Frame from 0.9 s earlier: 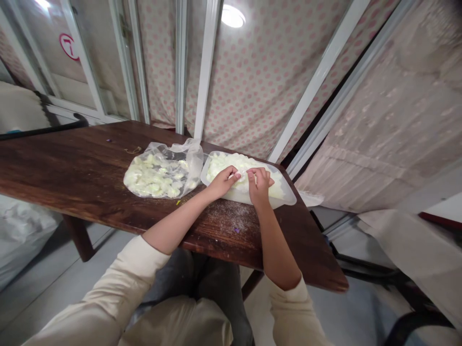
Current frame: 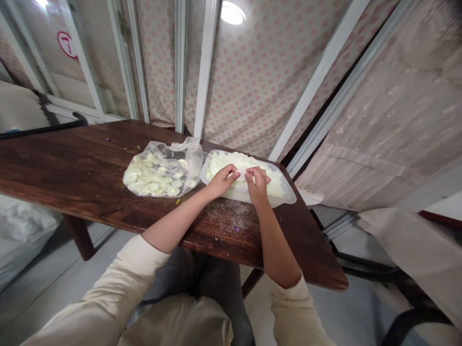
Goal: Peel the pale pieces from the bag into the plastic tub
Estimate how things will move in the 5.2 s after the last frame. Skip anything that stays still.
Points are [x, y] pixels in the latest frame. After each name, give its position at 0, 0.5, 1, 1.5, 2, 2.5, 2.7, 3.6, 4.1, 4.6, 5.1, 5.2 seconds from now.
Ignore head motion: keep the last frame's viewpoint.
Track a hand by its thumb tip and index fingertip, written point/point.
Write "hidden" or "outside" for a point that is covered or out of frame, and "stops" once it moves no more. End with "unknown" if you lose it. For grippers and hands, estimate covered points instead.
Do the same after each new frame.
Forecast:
clear plastic tub of pale pieces: [248, 178] [248, 178] [248, 178] [248, 178] [248, 178] [248, 178] [248, 178] [248, 178] [247, 179] [238, 178] stops
left hand: [241, 173]/[236, 177] [242, 174]/[237, 178] [243, 176]/[238, 180] [244, 176]/[238, 183] [242, 174]/[237, 181] [243, 176]/[237, 183] [242, 175]/[237, 181] [240, 173]/[237, 177] [237, 174]/[231, 175] [232, 173]/[225, 165] [222, 166]/[217, 162] [222, 164]/[218, 161]
right hand: [248, 172]/[245, 174] [254, 170]/[257, 166] [247, 172]/[246, 179] [248, 172]/[249, 178] [248, 172]/[246, 175] [254, 170]/[253, 175] [250, 171]/[248, 173] [279, 172]/[277, 179] [294, 177]/[290, 183] [288, 173]/[283, 177] [226, 182]/[223, 177] [230, 179]/[228, 176]

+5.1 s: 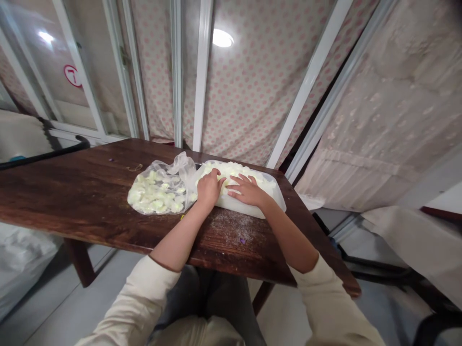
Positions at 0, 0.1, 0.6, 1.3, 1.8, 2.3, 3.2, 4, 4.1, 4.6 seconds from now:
left hand: [224, 179]/[220, 175] [224, 178]/[221, 175] [231, 181]/[226, 179] [222, 173]/[221, 174] [230, 177]/[222, 184] [229, 176]/[227, 180] stops
right hand: [229, 194]/[226, 189] [233, 192]/[230, 188] [235, 189]/[235, 190] [221, 179]/[222, 183] [229, 175]/[228, 180] [234, 171]/[233, 176] [231, 172]/[231, 177] [232, 173]/[231, 178] [230, 174]/[230, 180] [234, 171]/[233, 173]

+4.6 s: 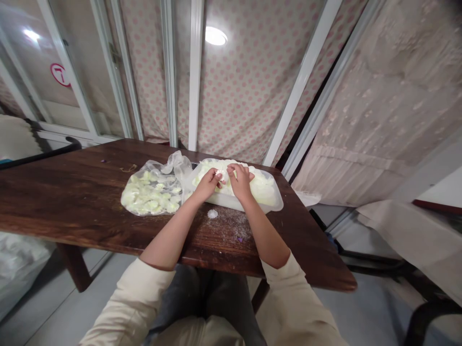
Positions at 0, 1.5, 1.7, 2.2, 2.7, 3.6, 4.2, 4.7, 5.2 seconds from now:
right hand: [228, 169]/[227, 171] [226, 170]/[227, 174] [227, 171]/[227, 177] [225, 172]/[226, 176] [227, 170]/[228, 175] [228, 171]/[229, 177] [224, 172]/[225, 174] [229, 171]/[228, 177] [237, 168]/[240, 169]

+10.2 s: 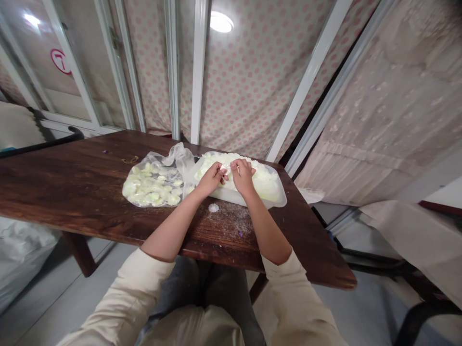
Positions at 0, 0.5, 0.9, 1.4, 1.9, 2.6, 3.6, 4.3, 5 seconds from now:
right hand: [233, 163]/[232, 168] [237, 162]/[235, 168] [235, 163]/[235, 170] [231, 165]/[231, 171] [231, 165]/[231, 169] [229, 166]/[229, 171] [229, 166]/[229, 171] [229, 165]/[229, 168] [245, 161]/[242, 166]

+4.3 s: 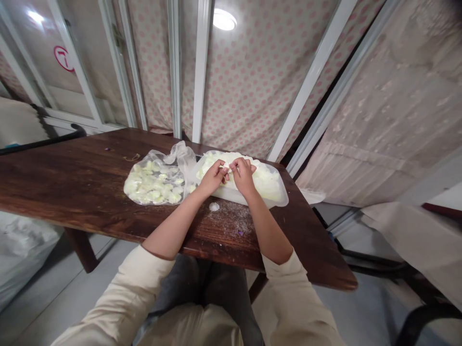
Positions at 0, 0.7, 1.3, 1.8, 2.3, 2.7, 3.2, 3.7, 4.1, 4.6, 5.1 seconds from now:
right hand: [231, 164]/[231, 167] [247, 160]/[243, 165] [234, 164]/[234, 168] [233, 163]/[234, 167] [238, 161]/[235, 166] [233, 163]/[233, 169] [240, 161]/[239, 161] [232, 165]/[232, 170] [239, 162]/[238, 169] [232, 164]/[232, 171] [238, 162]/[238, 168]

